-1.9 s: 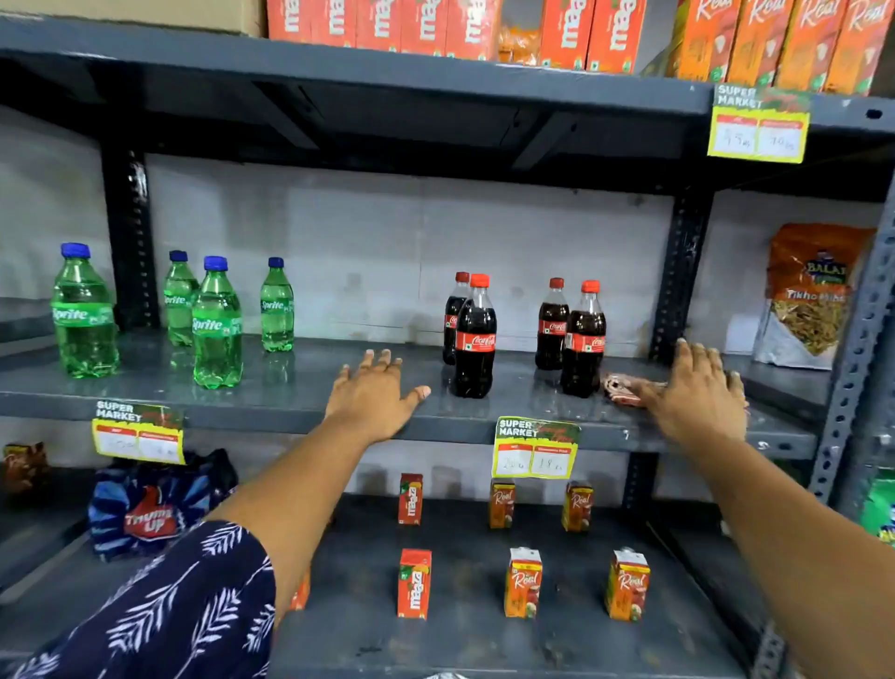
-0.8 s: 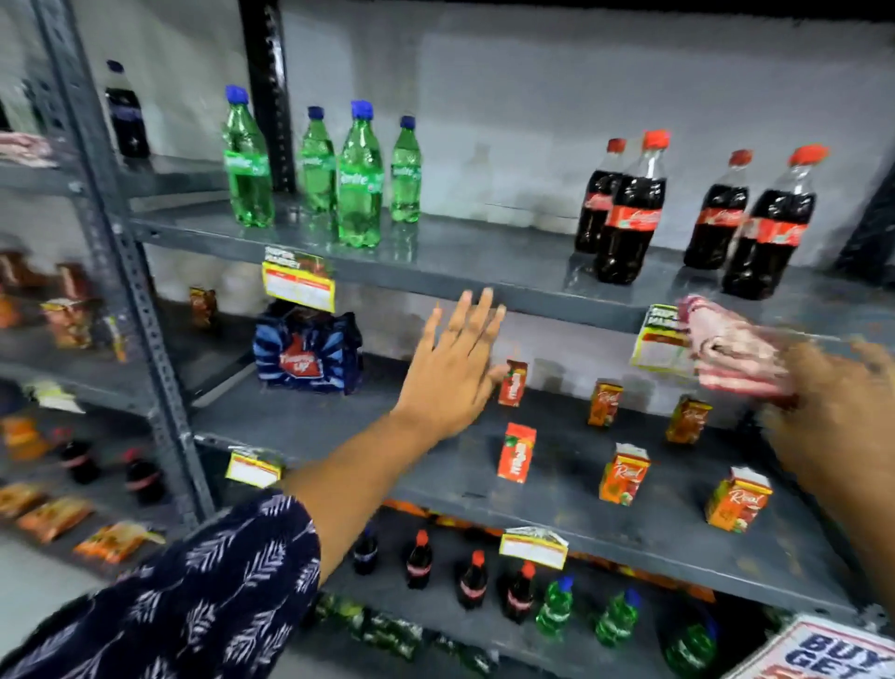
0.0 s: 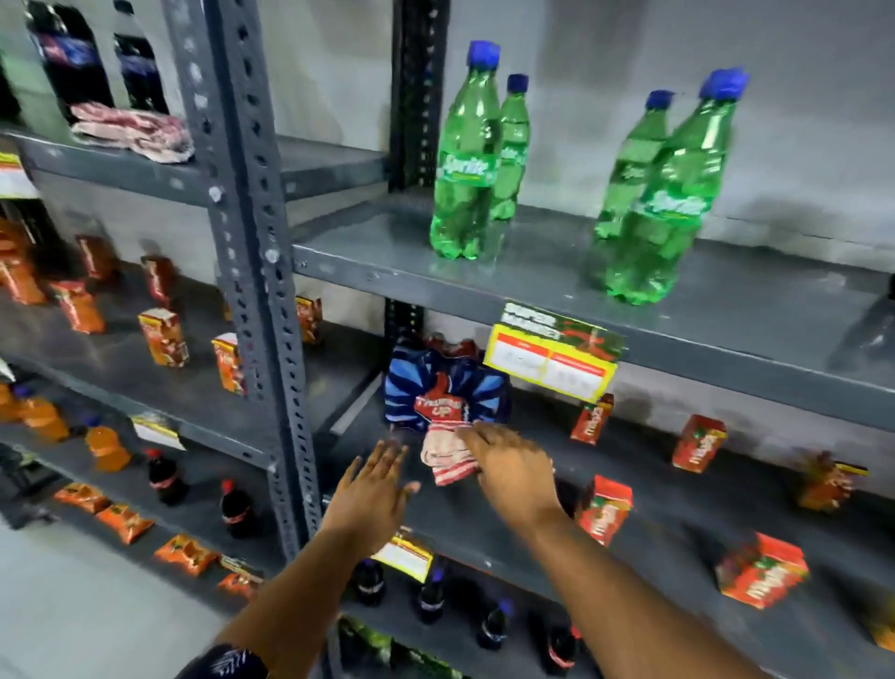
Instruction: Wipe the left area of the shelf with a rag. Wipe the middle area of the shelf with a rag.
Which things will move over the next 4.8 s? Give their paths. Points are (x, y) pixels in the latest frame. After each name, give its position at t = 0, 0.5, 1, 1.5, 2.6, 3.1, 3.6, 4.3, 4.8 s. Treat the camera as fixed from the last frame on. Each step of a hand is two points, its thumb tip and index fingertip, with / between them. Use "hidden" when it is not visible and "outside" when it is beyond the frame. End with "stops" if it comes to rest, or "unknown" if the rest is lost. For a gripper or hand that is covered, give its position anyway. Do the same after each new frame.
red and white checked rag: (449, 454) (451, 473) (479, 596) (513, 567) (689, 657) outside outside outside outside
left hand: (418, 485)/(401, 438) (411, 496)/(405, 469) (458, 504)/(445, 466) (458, 507)/(443, 470) (567, 566)/(539, 510) (591, 575)/(550, 528) (719, 625)/(671, 578) (719, 620)/(674, 563) (759, 629)/(711, 570)
right hand: (488, 481)/(465, 449) (422, 492)/(447, 452) (515, 625)/(481, 556) (533, 603)/(500, 547) outside/(672, 629) outside/(765, 666) outside/(817, 668) outside outside

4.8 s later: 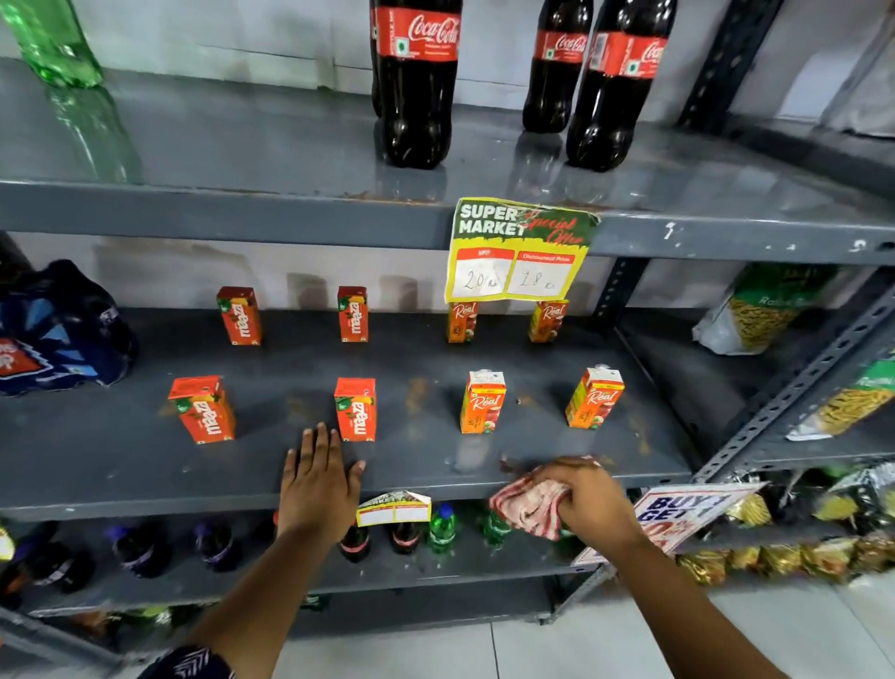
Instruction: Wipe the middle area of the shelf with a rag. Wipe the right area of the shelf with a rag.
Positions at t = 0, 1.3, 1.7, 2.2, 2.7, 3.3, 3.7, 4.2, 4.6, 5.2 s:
red and white checked rag: (533, 504) (575, 469) (587, 526) (589, 468) (674, 361) (595, 363) (595, 360) (634, 441) (677, 531) (516, 376)
left hand: (356, 458)/(326, 425) (458, 444)/(436, 404) (455, 445)/(429, 414) (452, 446)/(424, 421) (455, 437)/(419, 426) (457, 443)/(429, 419) (461, 442)/(432, 413) (458, 440)/(429, 417) (452, 447)/(423, 423) (449, 446)/(427, 403)
right hand: (569, 499)/(532, 479) (615, 486)/(580, 447) (627, 523)/(584, 496) (617, 495)/(578, 460) (689, 375)/(695, 347) (586, 329)/(583, 336) (581, 362)/(583, 341) (645, 459)/(621, 420) (697, 546)/(655, 495) (508, 338)/(505, 348)

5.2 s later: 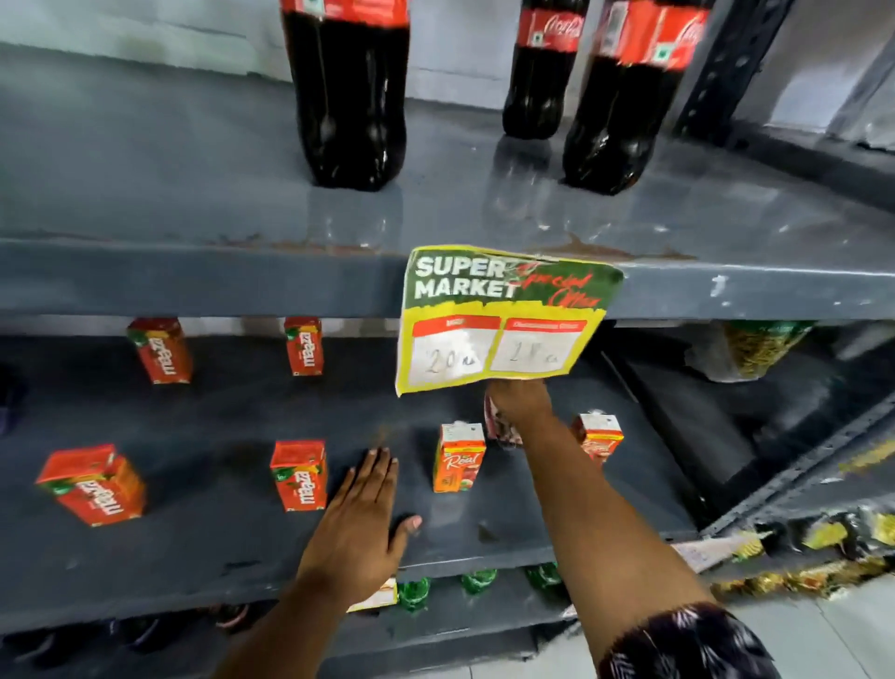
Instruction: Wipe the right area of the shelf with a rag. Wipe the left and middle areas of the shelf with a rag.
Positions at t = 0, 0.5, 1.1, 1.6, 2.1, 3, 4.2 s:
red and white checked rag: (499, 420) (477, 409) (526, 547) (393, 550) (374, 392) (378, 519) (231, 399)
left hand: (419, 515)/(393, 456) (416, 513)/(397, 457) (416, 529)/(386, 495) (251, 571)/(261, 550) (247, 497)/(231, 446) (249, 504)/(237, 459) outside
right hand: (489, 375)/(485, 385) (470, 398)/(478, 376) (555, 591)/(516, 518) (422, 561)/(380, 503) (366, 367)/(366, 353) (384, 575)/(361, 495) (216, 371)/(241, 358)

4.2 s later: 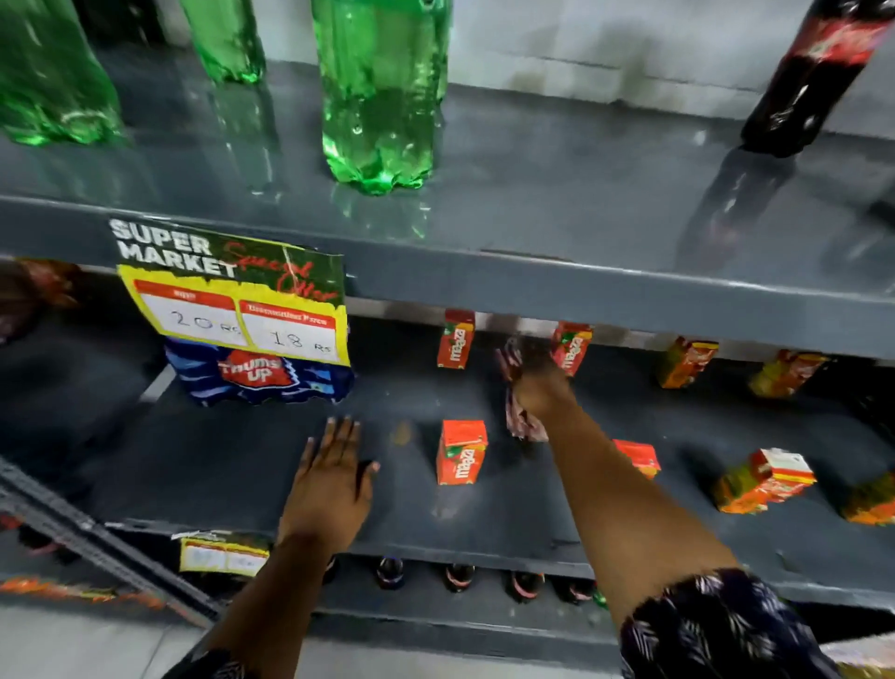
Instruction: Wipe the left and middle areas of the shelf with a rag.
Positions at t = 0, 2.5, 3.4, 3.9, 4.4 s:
red and white checked rag: (517, 392) (393, 390) (339, 451) (375, 642) outside
left hand: (371, 462)/(352, 421) (290, 452)/(274, 414) (270, 481)/(261, 428) (362, 494)/(335, 423) outside
right hand: (514, 366)/(520, 355) (377, 393)/(384, 359) (324, 466)/(307, 444) (435, 630)/(380, 612) outside

